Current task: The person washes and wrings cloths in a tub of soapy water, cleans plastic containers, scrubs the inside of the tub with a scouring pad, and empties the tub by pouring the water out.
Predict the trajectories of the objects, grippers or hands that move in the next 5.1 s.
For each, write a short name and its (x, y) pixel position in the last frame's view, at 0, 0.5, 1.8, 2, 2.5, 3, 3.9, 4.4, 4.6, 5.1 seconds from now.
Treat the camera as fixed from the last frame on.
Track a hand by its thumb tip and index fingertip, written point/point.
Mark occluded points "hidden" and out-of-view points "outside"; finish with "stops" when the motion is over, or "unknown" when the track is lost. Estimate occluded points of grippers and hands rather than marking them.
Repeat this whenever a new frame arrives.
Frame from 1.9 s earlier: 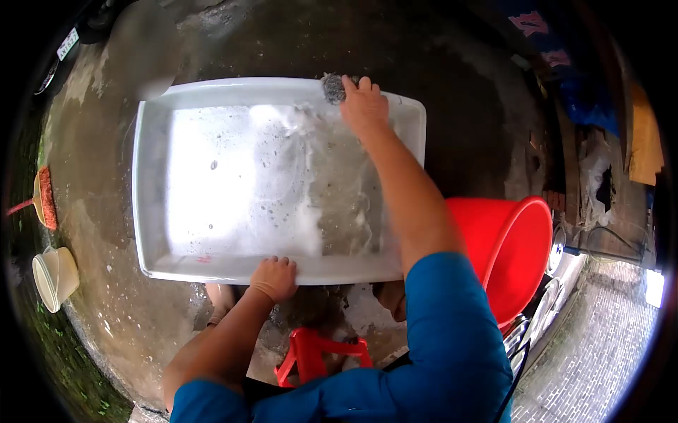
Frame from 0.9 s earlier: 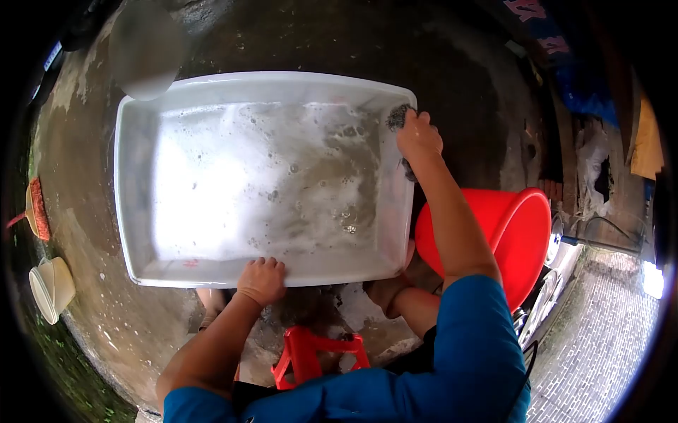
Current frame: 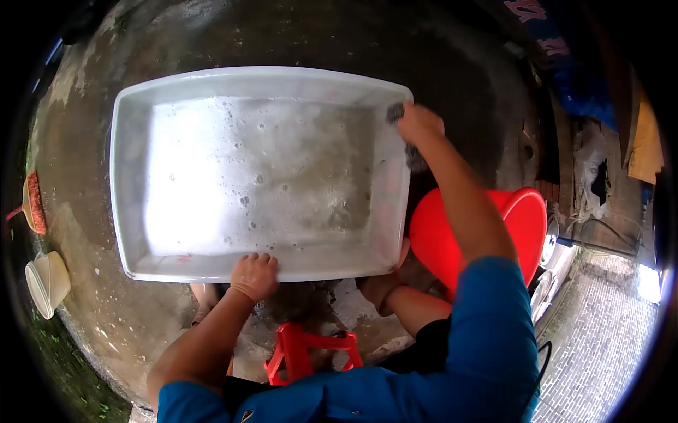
large white plastic tub: (261, 174) (261, 174) (253, 176) (254, 175) (255, 173) (256, 175) (248, 179) (248, 176) (235, 179) (231, 182)
steel wool scouring pad: (399, 118) (340, 89) (322, 108) (365, 98) (330, 137) (352, 100) (366, 152) (359, 239) (342, 232) (318, 168)
right hand: (406, 120)/(408, 114) (351, 79)/(350, 77) (323, 127)/(317, 121) (367, 110)/(364, 104) (321, 152)/(331, 137) (377, 95)/(379, 97) (365, 161)/(366, 158) (363, 242)/(366, 241) (345, 243)/(344, 237) (314, 165)/(313, 153)

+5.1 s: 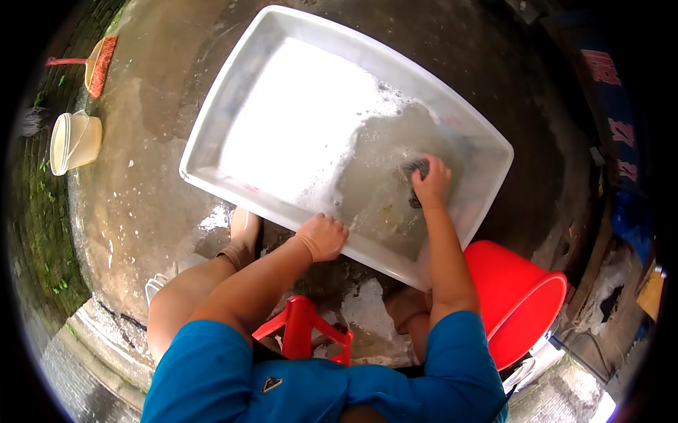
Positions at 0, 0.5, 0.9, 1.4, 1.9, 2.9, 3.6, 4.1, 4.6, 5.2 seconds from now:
large white plastic tub: (339, 146) (344, 140) (344, 138) (341, 139) (338, 142) (325, 135) (298, 161) (328, 154) (339, 145) (310, 133)
steel wool scouring pad: (417, 176) (382, 152) (390, 208) (397, 168) (397, 167) (326, 171) (366, 236) (368, 244) (382, 222) (358, 195)
small square white container with yellow label: (157, 287) (157, 287) (157, 287) (157, 287) (157, 287) (157, 287) (157, 287) (204, 290) (215, 305) (215, 305)
left hand: (337, 243)/(335, 237) (336, 242)/(336, 235) (337, 243)/(336, 237) (338, 242)/(336, 235) (338, 240)/(337, 233) (340, 245)/(338, 242) (167, 160)/(170, 122) (167, 311)/(158, 305) (218, 377)/(217, 383) (200, 134)/(189, 118)
right hand: (415, 172)/(419, 161) (379, 156)/(380, 143) (366, 209)/(367, 193) (391, 186)/(392, 169) (400, 179)/(399, 154) (322, 184)/(319, 176) (364, 238)/(371, 221) (365, 229)/(372, 219) (391, 208)/(384, 209) (358, 192)/(361, 183)

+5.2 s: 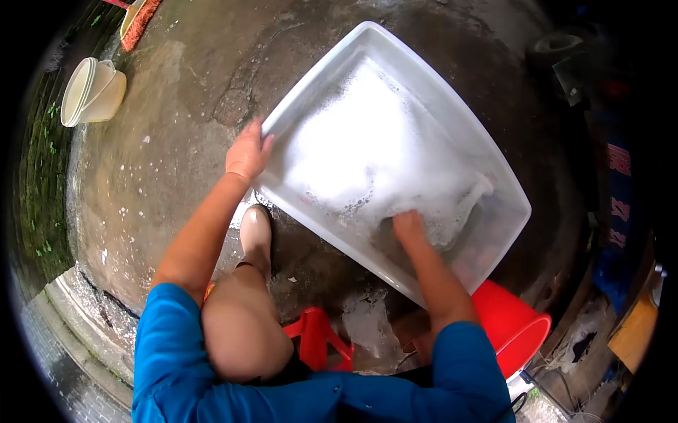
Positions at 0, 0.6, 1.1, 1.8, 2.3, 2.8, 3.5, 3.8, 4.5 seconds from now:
large white plastic tub: (390, 167) (383, 173) (373, 165) (360, 162) (367, 161) (365, 161) (363, 144) (344, 129) (353, 142)
steel wool scouring pad: (394, 224) (288, 184) (366, 220) (316, 68) (383, 194) (268, 168) (306, 214) (294, 207) (303, 202)
round cream plastic bucket: (93, 92) (93, 92) (93, 92) (93, 92) (93, 92) (93, 92) (93, 92) (89, 93) (123, 105)
left hand: (272, 131)/(261, 110) (268, 136)/(265, 118) (246, 123)/(259, 120) (263, 140)/(259, 124) (263, 145)/(259, 121) (264, 151)/(260, 117) (106, 121)/(88, 101) (98, 92)/(76, 91) (124, 133)/(121, 131)
right hand: (396, 222)/(399, 214) (276, 175)/(270, 164) (362, 219)/(366, 210) (315, 75)/(319, 62) (384, 171)/(383, 166) (267, 191)/(275, 172) (306, 236)/(302, 211) (300, 229)/(293, 201) (305, 218)/(306, 189)

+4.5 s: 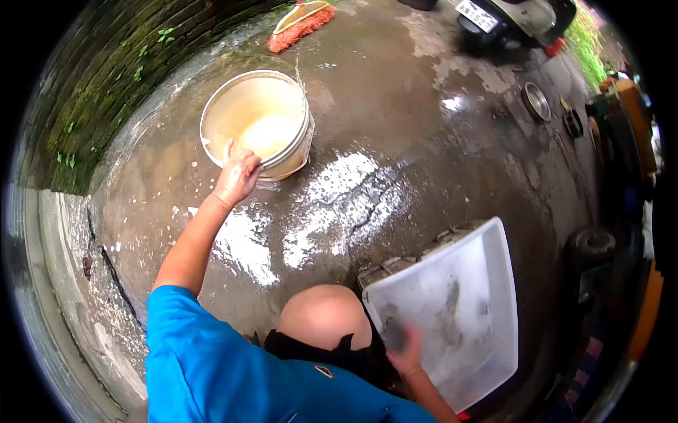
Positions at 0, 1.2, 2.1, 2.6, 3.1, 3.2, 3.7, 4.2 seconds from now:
large white plastic tub: (450, 312) (457, 330) (450, 322) (432, 305) (436, 303) (436, 305) (437, 325) (458, 355)
steel wool scouring pad: (394, 334) (479, 395) (498, 378) (480, 365) (472, 366) (471, 365) (490, 375) (533, 387)
round cream plastic bucket: (258, 125) (288, 140) stops
left hand: (257, 169)/(256, 165) (443, 249)/(421, 236) (409, 217)/(380, 213) (365, 215)/(344, 196) (359, 231)/(341, 216) (358, 230)/(336, 217) (349, 252)/(321, 246) (315, 268)/(286, 265)
right hand: (389, 345)/(403, 328) (488, 391)/(488, 387) (509, 373)/(513, 369) (487, 359)/(494, 357) (474, 363)/(484, 359) (475, 362)/(484, 359) (495, 371)/(503, 365) (538, 381)/(544, 372)

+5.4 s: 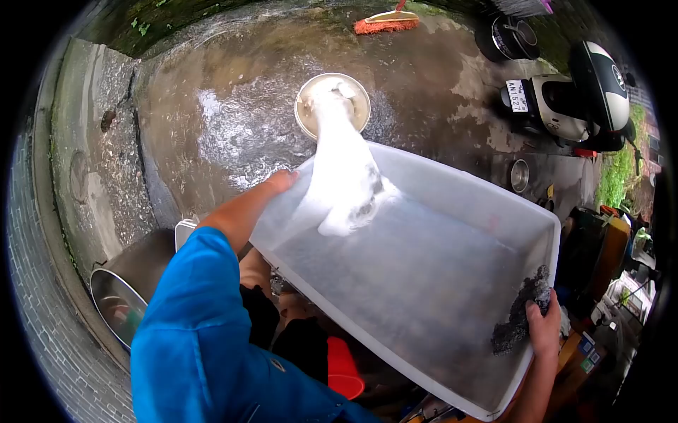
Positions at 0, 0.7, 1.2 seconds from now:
large white plastic tub: (413, 270) (500, 236) (552, 246)
left hand: (298, 172)/(290, 177) (328, 186)/(332, 194) (386, 231)/(388, 239)

